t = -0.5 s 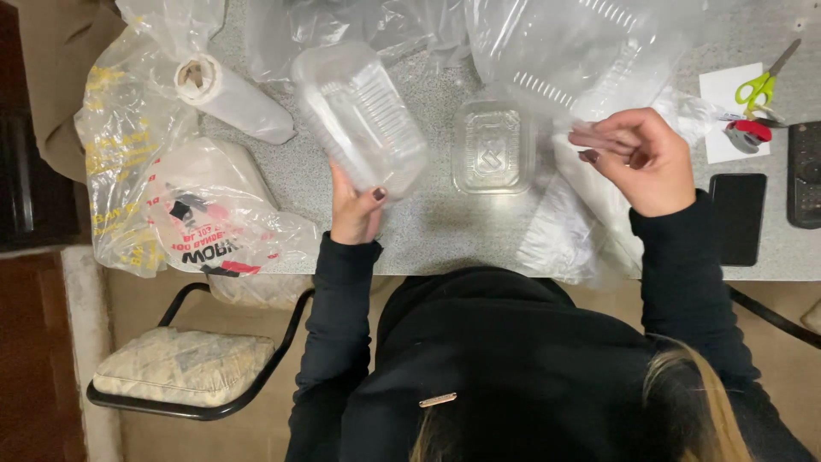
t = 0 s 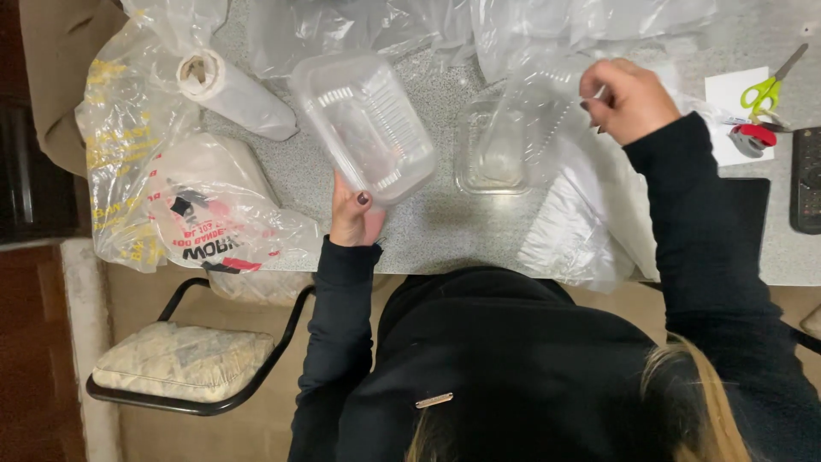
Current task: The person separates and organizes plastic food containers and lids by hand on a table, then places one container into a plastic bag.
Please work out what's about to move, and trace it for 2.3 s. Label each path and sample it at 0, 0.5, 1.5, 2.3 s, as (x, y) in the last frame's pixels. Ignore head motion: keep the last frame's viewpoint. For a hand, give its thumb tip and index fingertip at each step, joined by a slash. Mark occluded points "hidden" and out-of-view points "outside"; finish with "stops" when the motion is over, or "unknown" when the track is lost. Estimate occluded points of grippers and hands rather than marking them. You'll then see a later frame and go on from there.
stack of clear plastic containers: (363, 127) (381, 132) (461, 107) (455, 110)
single clear plastic container: (529, 118) (499, 142) (513, 136) (513, 136)
left hand: (367, 195)/(350, 132) (374, 197)/(366, 133) (482, 165)/(443, 100) (488, 167)/(425, 97)
right hand: (589, 100)/(587, 88) (536, 120)/(531, 101) (493, 185)/(494, 165) (500, 174)/(499, 144)

